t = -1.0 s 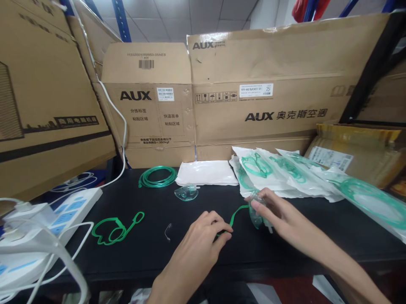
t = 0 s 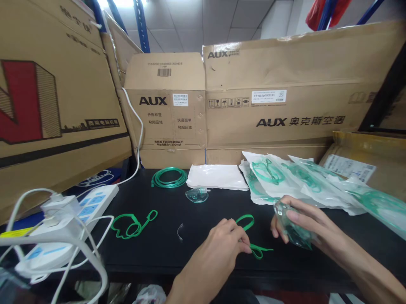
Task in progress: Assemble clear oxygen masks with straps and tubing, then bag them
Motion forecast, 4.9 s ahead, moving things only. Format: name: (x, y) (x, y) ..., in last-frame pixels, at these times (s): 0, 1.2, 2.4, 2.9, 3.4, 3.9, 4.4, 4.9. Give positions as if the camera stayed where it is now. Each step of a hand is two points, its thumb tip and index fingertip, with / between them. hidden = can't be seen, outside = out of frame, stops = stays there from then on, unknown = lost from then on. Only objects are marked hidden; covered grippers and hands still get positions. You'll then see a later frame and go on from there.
clear oxygen mask: (292, 226) (239, 226) (240, 222) (247, 218) (242, 221) (243, 224) (240, 225) (238, 220)
green elastic strap: (250, 236) (136, 216) stops
metal nose clip: hidden (229, 220) (235, 219) (241, 211) (236, 212) (234, 219) (231, 225) (227, 221)
left hand: (246, 247)/(251, 258) (235, 221)/(236, 234) (236, 217)/(238, 214) (243, 218)/(245, 218) (237, 216)/(239, 219) (234, 222)/(242, 216) (235, 234)/(239, 220) (228, 227)/(230, 217)
right hand: (286, 211)/(281, 220) (230, 232)/(226, 221) (239, 218)/(230, 205) (243, 212)/(236, 204) (240, 214)/(231, 204) (240, 216)/(232, 213) (242, 229)/(235, 216) (236, 219)/(235, 212)

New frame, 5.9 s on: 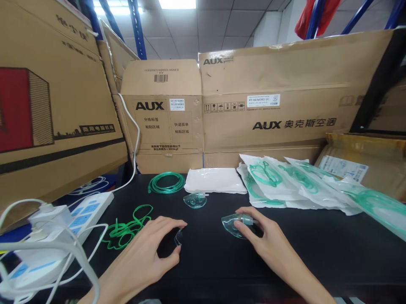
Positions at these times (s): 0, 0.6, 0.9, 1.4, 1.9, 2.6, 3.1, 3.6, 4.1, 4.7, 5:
clear oxygen mask: (236, 225) (196, 199) (195, 199) (192, 199) (188, 197) (196, 203) stops
white plastic mask bag: (306, 182) (306, 182) (306, 182) (306, 182) (306, 182) (306, 182) (308, 180) (292, 171) (251, 185) (210, 170) (221, 177)
clear oxygen mask: hidden hidden hidden hidden hidden hidden hidden hidden (234, 178) (263, 200) (257, 217)
coiled green tubing: hidden hidden hidden hidden hidden hidden hidden hidden (253, 186) (283, 208) (286, 221)
green elastic strap: hidden hidden hidden hidden hidden hidden hidden hidden hidden (259, 196) (250, 211)
left hand: (175, 244)/(186, 226) (189, 201)/(187, 195) (187, 201)/(188, 197) (182, 201)/(182, 197) (179, 195)/(178, 192) (254, 240)/(251, 232) (242, 230)/(241, 228) (241, 223)/(240, 216) (222, 162)/(218, 173) (187, 165)/(183, 165) (212, 174)/(209, 168)
right hand: (237, 222)/(237, 217) (203, 196)/(202, 191) (200, 195)/(196, 190) (192, 198)/(191, 192) (189, 196)/(188, 187) (322, 198)/(323, 200) (330, 191)/(325, 188) (311, 164)/(314, 169) (290, 183)/(287, 188) (302, 193)/(309, 203) (304, 203)/(311, 215)

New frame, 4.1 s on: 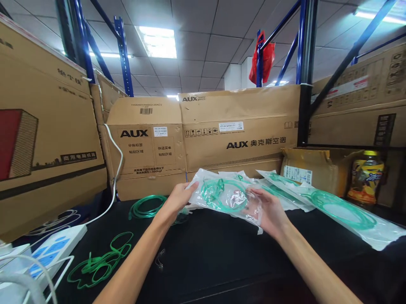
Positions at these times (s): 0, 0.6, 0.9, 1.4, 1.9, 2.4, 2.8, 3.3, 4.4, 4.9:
white plastic mask bag: (225, 195) (194, 188) (204, 193) (196, 196) stops
clear oxygen mask: (213, 191) (237, 207) (233, 223) (225, 244) (225, 244) (226, 247) (221, 246) (225, 250) (217, 238) (217, 238)
coiled green tubing: (228, 196) (254, 212) (255, 222) (242, 241) (239, 245) (239, 244) (238, 242) (239, 247) (249, 238) (265, 246)
green elastic strap: hidden (234, 205) (226, 218) (215, 240) (215, 240) (220, 236) (224, 233) (221, 291) (226, 260) (226, 260)
left hand: (201, 178)/(200, 189) (172, 185)/(167, 186) (195, 192)/(193, 186) (209, 202)/(208, 198) (216, 202)/(213, 197) (233, 230)/(228, 229) (231, 238)/(219, 237) (238, 265)/(236, 250) (230, 225)/(226, 211) (251, 230)/(246, 219)
right hand: (253, 189)/(252, 193) (263, 197)/(271, 204) (263, 204)/(272, 213) (252, 221)/(246, 213) (237, 234)/(227, 236) (235, 231)/(226, 228) (243, 255)/(247, 261) (237, 259)/(241, 258) (263, 271)/(250, 244) (295, 256)/(277, 256)

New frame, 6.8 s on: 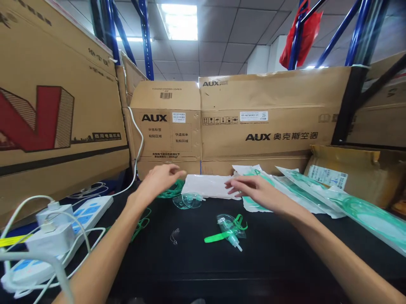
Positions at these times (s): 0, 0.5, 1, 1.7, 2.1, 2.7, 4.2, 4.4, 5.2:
clear oxygen mask: (228, 228) (232, 226) (233, 223) (245, 222) (248, 220) (266, 213) hidden hidden (232, 214)
green elastic strap: (219, 236) (219, 238) (222, 239) (238, 256) (228, 279) (244, 233) (143, 221) stops
left hand: (186, 175)/(181, 176) (226, 231)/(222, 226) (226, 208)/(219, 221) (237, 221)/(234, 239) (242, 221)/(241, 242) (241, 216)/(244, 230) (285, 184)/(301, 186) (266, 183)/(281, 187) (224, 208)/(230, 214)
right hand: (230, 183)/(225, 188) (235, 224)/(227, 210) (223, 236)/(219, 216) (235, 215)/(232, 219) (238, 212)/(239, 222) (257, 196)/(254, 203) unknown

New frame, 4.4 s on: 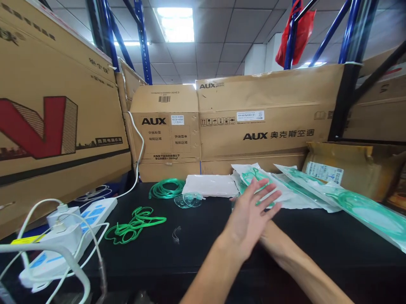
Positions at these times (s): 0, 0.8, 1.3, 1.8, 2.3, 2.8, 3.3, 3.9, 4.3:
clear oxygen mask: hidden (226, 212) (230, 218) (229, 219) (232, 220) (234, 226) (238, 221) stops
metal nose clip: hidden (223, 210) (227, 215) (227, 210) (228, 211) (228, 223) (227, 221) (197, 226) (182, 229)
left hand: (260, 181)/(275, 184) (223, 205)/(229, 211) (228, 213)/(228, 208) (227, 212)/(230, 217) (229, 214)/(231, 219) (231, 216)/(232, 210) (232, 230)/(232, 216) (208, 234)/(206, 233) (187, 236)/(189, 226)
right hand: (234, 202)/(231, 195) (232, 212)/(225, 202) (229, 213)/(224, 203) (229, 215)/(224, 207) (232, 217)/(224, 209) (233, 213)/(226, 218) (234, 225)/(232, 214) (236, 223)/(234, 215) (237, 226)/(235, 217)

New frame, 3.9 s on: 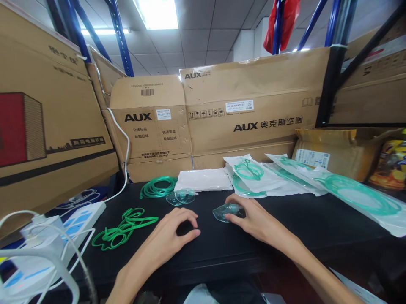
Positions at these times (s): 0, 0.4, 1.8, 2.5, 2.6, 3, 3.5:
clear oxygen mask: (227, 213) (227, 214) (184, 198) (192, 195) stops
metal nose clip: (189, 223) (173, 228) (168, 234) stops
left hand: (199, 230)/(197, 229) (178, 234)/(180, 224) (181, 197)/(184, 191) (189, 196)/(190, 188) (202, 201)/(205, 192) (230, 217)/(234, 207) (233, 222)/(235, 215)
right hand: (228, 216)/(226, 208) (229, 219)/(226, 210) (185, 196)/(186, 191) (268, 184)/(272, 196) (275, 185)/(274, 189) (259, 172)/(259, 173) (252, 163)/(251, 162)

